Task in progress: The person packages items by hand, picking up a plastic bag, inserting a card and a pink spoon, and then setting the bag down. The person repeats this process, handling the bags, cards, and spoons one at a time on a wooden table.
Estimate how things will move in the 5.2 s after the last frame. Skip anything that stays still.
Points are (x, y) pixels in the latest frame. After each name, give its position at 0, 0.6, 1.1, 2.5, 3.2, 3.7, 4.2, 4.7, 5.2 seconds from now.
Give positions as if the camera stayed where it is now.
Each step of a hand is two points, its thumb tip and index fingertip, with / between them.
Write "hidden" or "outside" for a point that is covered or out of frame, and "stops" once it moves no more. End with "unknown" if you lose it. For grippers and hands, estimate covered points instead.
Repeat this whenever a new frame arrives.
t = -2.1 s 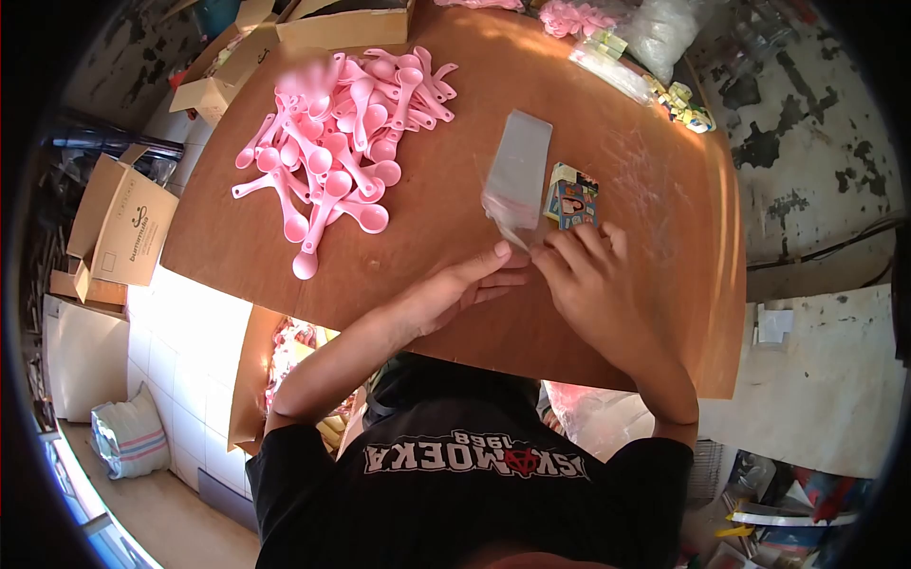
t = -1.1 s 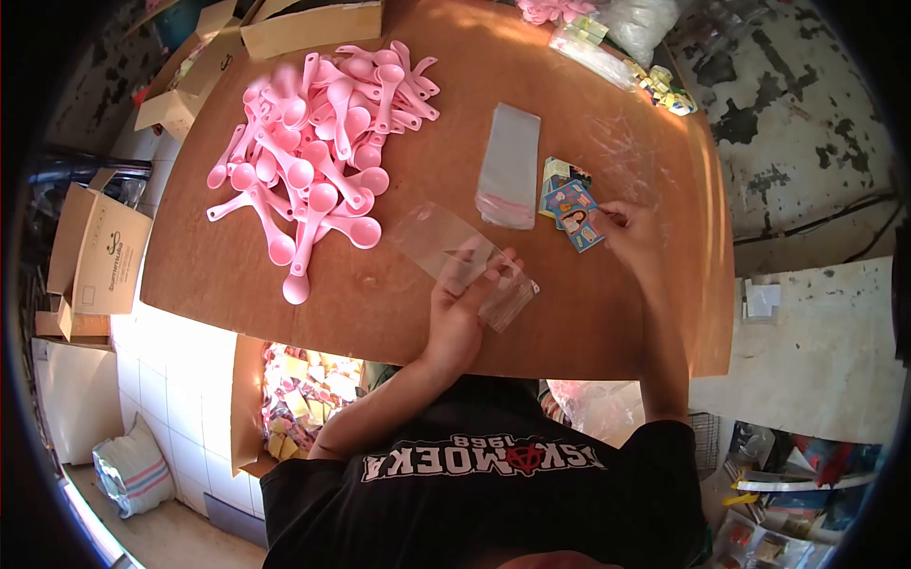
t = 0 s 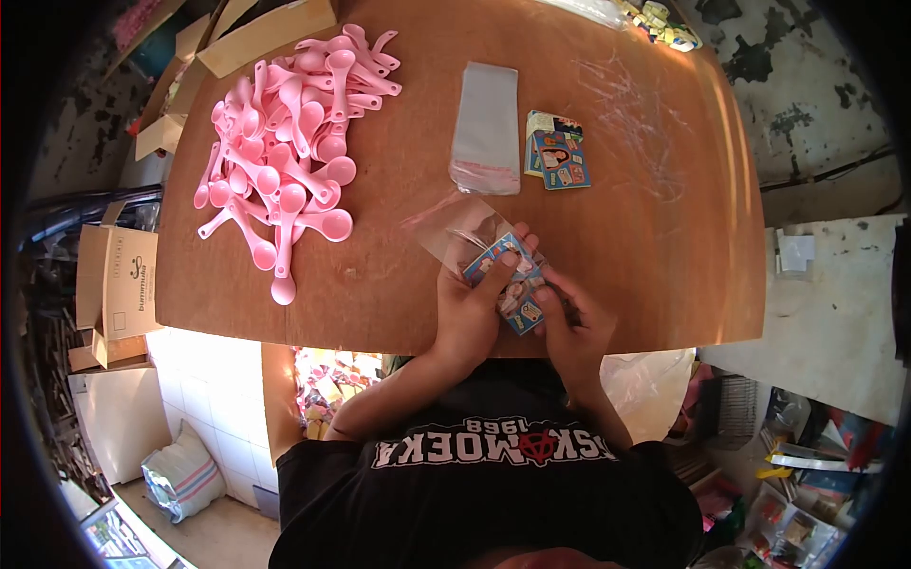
clear plastic bag: (477, 256) (500, 262) (491, 248) (411, 279) (407, 284) (413, 223) (491, 246) (559, 272) (571, 263)
blue picture card with yellow back: (508, 283) (496, 247) (513, 257) (385, 256) (378, 260) (381, 212) (454, 226) (535, 260) (561, 288)
pink plastic spoon: (340, 81) (340, 81) (340, 81) (340, 81) (390, 61) (543, 246) (549, 274) (572, 258) (569, 273)
left hand: (510, 254)/(499, 222) (534, 271)/(537, 242) (546, 298)/(549, 265) (402, 251)/(421, 223) (392, 252)/(415, 227) (367, 188)/(397, 176) (446, 200)/(477, 185) (469, 215)/(528, 207) (563, 284)/(539, 199)
right hand: (541, 294)/(545, 271) (543, 293)/(558, 267) (541, 286)/(548, 267) (470, 188)/(469, 171) (421, 59)/(414, 45) (597, 275)/(610, 255) (585, 321)/(605, 296) (612, 301)/(636, 281) (588, 272)/(598, 254)

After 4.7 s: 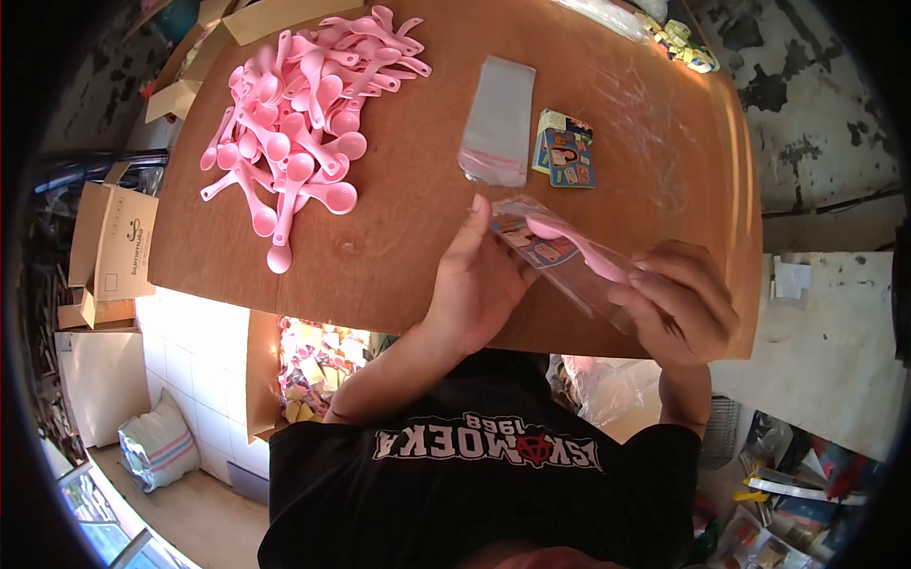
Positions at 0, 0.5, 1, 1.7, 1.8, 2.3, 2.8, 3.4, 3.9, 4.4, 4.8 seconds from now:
clear plastic bag: (559, 260) (575, 246) (535, 286) (502, 286) (489, 274) (510, 240) (487, 243) (471, 253) (471, 253) (465, 254) (341, 354)
blue picture card with yellow back: (538, 242) (563, 261) (536, 294) (498, 338) (495, 321) (488, 293) (482, 274) (469, 272) (466, 265) (462, 265) (338, 366)
pink plastic spoon: (575, 243) (576, 249) (533, 301) (512, 320) (504, 304) (527, 249) (498, 236) (489, 231) (489, 227) (487, 228) (359, 341)
left hand: (476, 196)/(534, 197) (564, 270)/(549, 182) (528, 275)/(540, 248) (490, 281)/(494, 229) (480, 266)/(464, 206) (509, 242)/(501, 213) (486, 253)/(476, 197) (444, 215)/(446, 204) (436, 215)/(452, 208) (446, 215)/(441, 190) (327, 350)/(319, 322)
right hand: (610, 293)/(635, 273) (590, 257)/(602, 240) (570, 259)/(574, 236) (807, 281)/(800, 273) (687, 159)/(682, 150) (522, 266)/(516, 236) (520, 224)/(506, 208) (513, 225)/(506, 214) (522, 232)/(504, 229) (506, 249)/(503, 233) (507, 262)/(500, 235)

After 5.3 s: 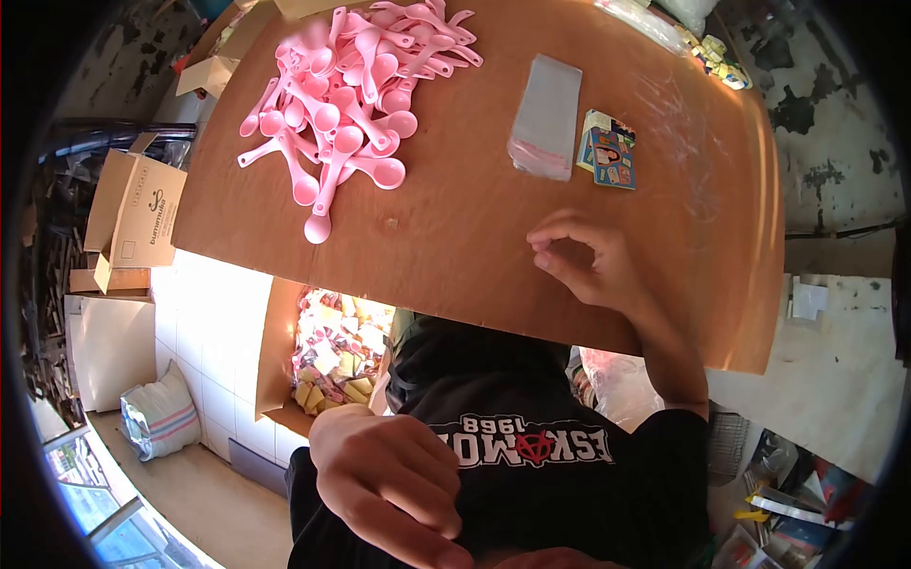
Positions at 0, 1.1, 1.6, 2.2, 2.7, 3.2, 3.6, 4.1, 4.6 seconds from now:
clear plastic bag: (545, 118) (540, 117) (540, 113) (552, 116) (548, 182) (500, 199) (502, 192) (506, 192) (491, 193)
blue picture card with yellow back: (613, 159) (613, 159) (613, 159) (613, 159) (613, 159) (614, 160) (612, 160) (615, 151) (637, 159)
left hand: (434, 555)/(441, 563) outside (499, 201)/(516, 160) (528, 166)/(551, 106) (530, 174)/(561, 189) (510, 195)/(517, 174) (515, 193)/(512, 162) (524, 200)/(509, 157) (517, 208)/(488, 153)
right hand: (540, 259)/(534, 242) (551, 140)/(555, 139) (560, 133)/(561, 129) (578, 124)/(577, 122) (597, 228)/(594, 213) (632, 190)/(635, 166) (629, 186)/(630, 179) (643, 163)/(648, 165) (671, 180)/(668, 175)

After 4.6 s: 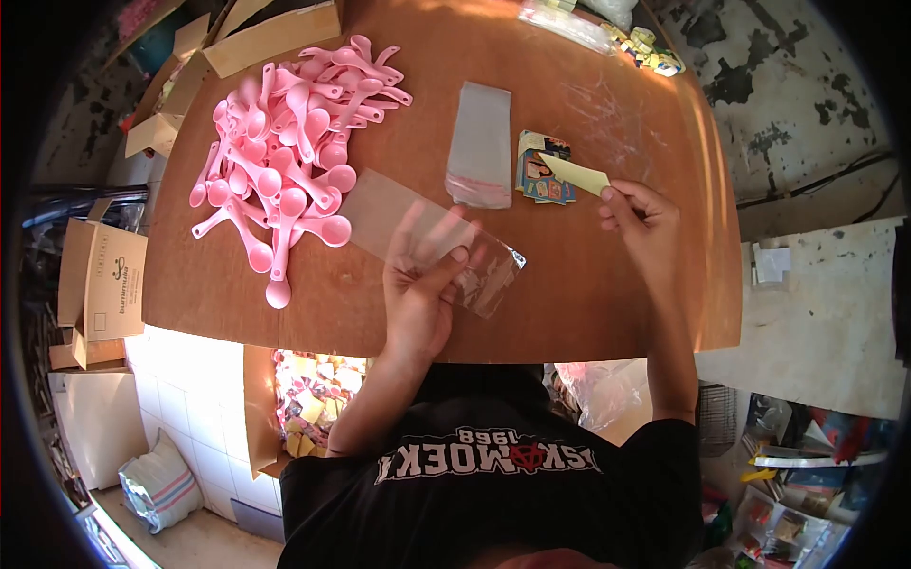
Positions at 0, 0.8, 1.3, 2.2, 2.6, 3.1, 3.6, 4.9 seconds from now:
clear plastic bag: (433, 242) (420, 227) (429, 226) (454, 239) (479, 255) (492, 263) (481, 269) (342, 303)
blue picture card with yellow back: (574, 174) (537, 261) (508, 274) (495, 258) (486, 245) (496, 254) (481, 260) (293, 291)
left hand: (459, 252)/(425, 201) (446, 232)/(401, 187) (464, 232)/(409, 186) (499, 255)/(475, 209) (524, 280)/(520, 248) (504, 257)/(510, 225) (478, 250)/(490, 231) (305, 280)/(317, 238)
right hand: (608, 192)/(605, 186) (558, 295)/(566, 284) (535, 308)/(542, 296) (533, 291)/(542, 267) (521, 283)/(548, 250) (527, 287)/(539, 256) (515, 298)/(510, 278) (407, 186)/(393, 169)

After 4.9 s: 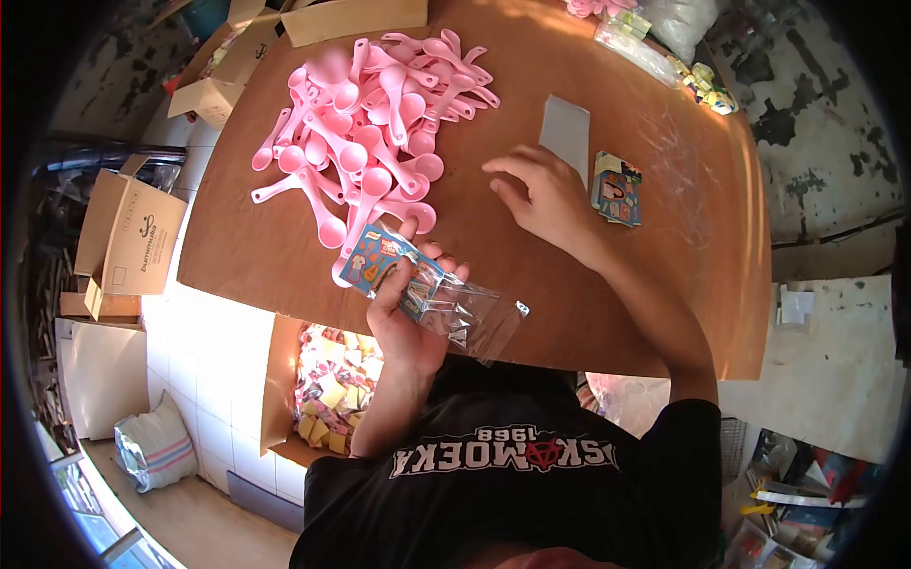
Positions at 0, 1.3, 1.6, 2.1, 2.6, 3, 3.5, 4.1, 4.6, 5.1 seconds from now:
clear plastic bag: (434, 290) (519, 254) (541, 260) (562, 269) (668, 251) (639, 275) (629, 300) (649, 303) (623, 272) (638, 301)
blue picture card with yellow back: (393, 270) (485, 232) (511, 236) (535, 245) (656, 258) (627, 310) (631, 321) (635, 336) (630, 337) (625, 338)
pink plastic spoon: (447, 98) (588, 309) (587, 306) (574, 291) (650, 245) (621, 263) (615, 282) (607, 308) (582, 271) (598, 288)
left hand: (401, 261)/(414, 222) (469, 202)/(501, 189) (497, 207)/(529, 195) (527, 217)/(563, 212) (539, 233)/(538, 210) (637, 274)/(639, 242) (624, 292)/(637, 269) (626, 304)/(630, 266) (626, 281)/(622, 263) (617, 320)/(624, 274)
right hand: (504, 187)/(493, 167) (624, 345)/(631, 334) (624, 348)/(629, 340) (623, 330)/(624, 324) (692, 252)/(703, 233) (677, 260)/(674, 231) (665, 280)/(673, 273) (825, 288)/(814, 278) (659, 290)/(660, 250) (666, 304)/(671, 297)

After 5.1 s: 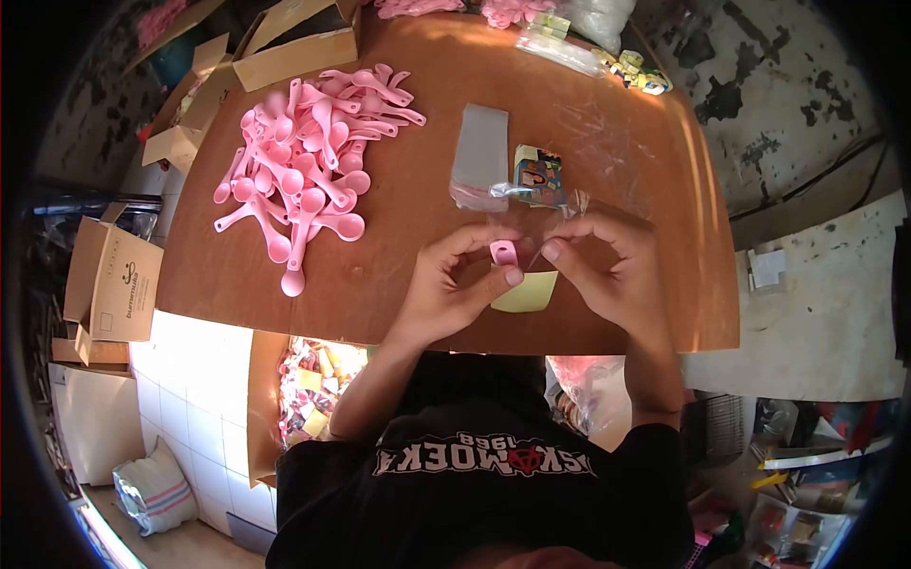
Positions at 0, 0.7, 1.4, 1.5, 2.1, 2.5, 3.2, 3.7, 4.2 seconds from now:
clear plastic bag: (530, 253) (469, 273) (469, 289) (470, 289) (472, 290) (469, 289) hidden hidden hidden
blue picture card with yellow back: (524, 292) (468, 309) (467, 306) (468, 307) (470, 304) (468, 303) hidden hidden hidden
pink plastic spoon: (504, 257) (451, 262) (454, 260) (455, 258) (457, 262) (453, 264) hidden hidden hidden
clear plastic bag: hidden hidden (476, 159) (476, 159) (476, 159) (476, 159) (476, 159) (481, 159) (491, 140)
left hand: (517, 278)/(516, 234) (442, 252)/(454, 239) (445, 254)/(458, 232) (441, 252)/(458, 232) (437, 251)/(457, 249) (459, 277)/(459, 256) (331, 394)/(328, 381) (436, 310)/(446, 295) (473, 217)/(472, 190)
right hand: (554, 248)/(559, 241) (503, 247)/(497, 232) (501, 247)/(493, 233) (505, 247)/(497, 235) (516, 264)/(500, 262) (496, 290)/(491, 268) (499, 168)/(498, 160) (488, 173)/(487, 170) (515, 133)/(516, 134)

